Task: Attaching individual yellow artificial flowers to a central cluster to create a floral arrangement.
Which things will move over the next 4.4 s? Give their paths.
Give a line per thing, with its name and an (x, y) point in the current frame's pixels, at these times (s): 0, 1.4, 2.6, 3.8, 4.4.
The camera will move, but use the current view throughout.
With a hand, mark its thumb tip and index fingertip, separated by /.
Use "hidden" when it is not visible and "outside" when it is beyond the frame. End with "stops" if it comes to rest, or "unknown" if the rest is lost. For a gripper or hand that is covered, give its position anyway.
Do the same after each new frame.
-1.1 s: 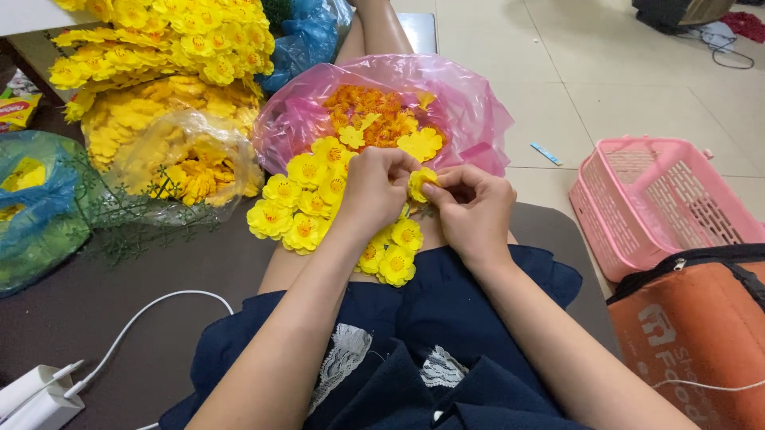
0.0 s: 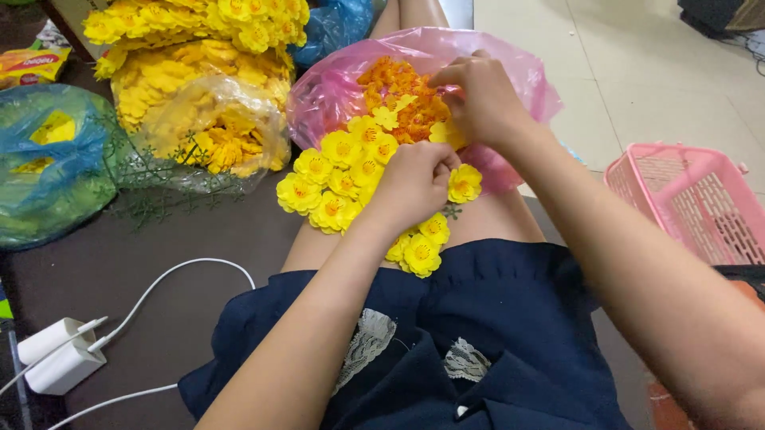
yellow flower cluster on green sprig: (356, 193) (393, 200) stops
left hand: (447, 168)/(458, 172) (405, 108)/(408, 119) (461, 107)/(453, 103) (437, 111)/(444, 111) (440, 116)/(449, 113)
right hand: (448, 94)/(428, 87) (458, 124)/(464, 105) (475, 112)/(472, 114) (436, 138)/(442, 126) (439, 132)/(446, 125)

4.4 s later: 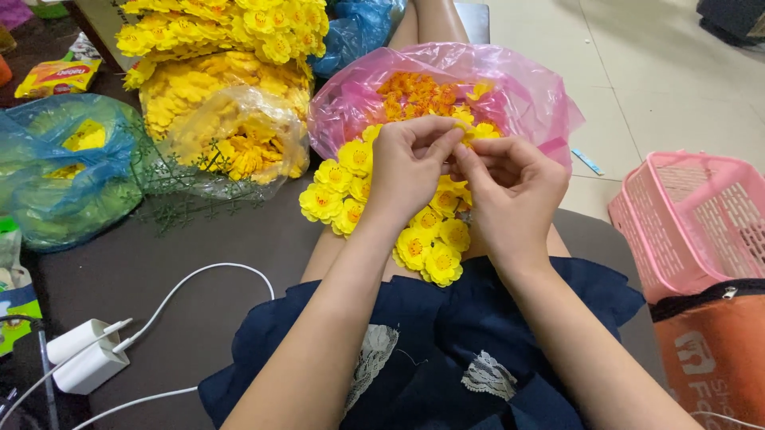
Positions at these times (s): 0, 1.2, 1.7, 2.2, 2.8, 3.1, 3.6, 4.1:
small yellow petal piece: (464, 134) (512, 136) (534, 146) (509, 134) (499, 138) (504, 135) (525, 148) (483, 143)
flat yellow petal layer: hidden (476, 141) (483, 138) (474, 132) (475, 138) (478, 135) (436, 116) (444, 137)
left hand: (457, 127)/(466, 124) (460, 144)/(466, 127) (478, 161)/(474, 144) (473, 119)/(471, 126) (486, 130)/(470, 132) (486, 123)/(468, 130) (429, 94)/(423, 110) (440, 118)/(431, 124)
right hand: (456, 144)/(463, 137) (498, 129)/(506, 113) (516, 133)/(522, 122) (476, 144)/(505, 109) (461, 155)/(503, 114) (469, 143)/(505, 111) (498, 148)/(526, 129) (433, 168)/(473, 115)

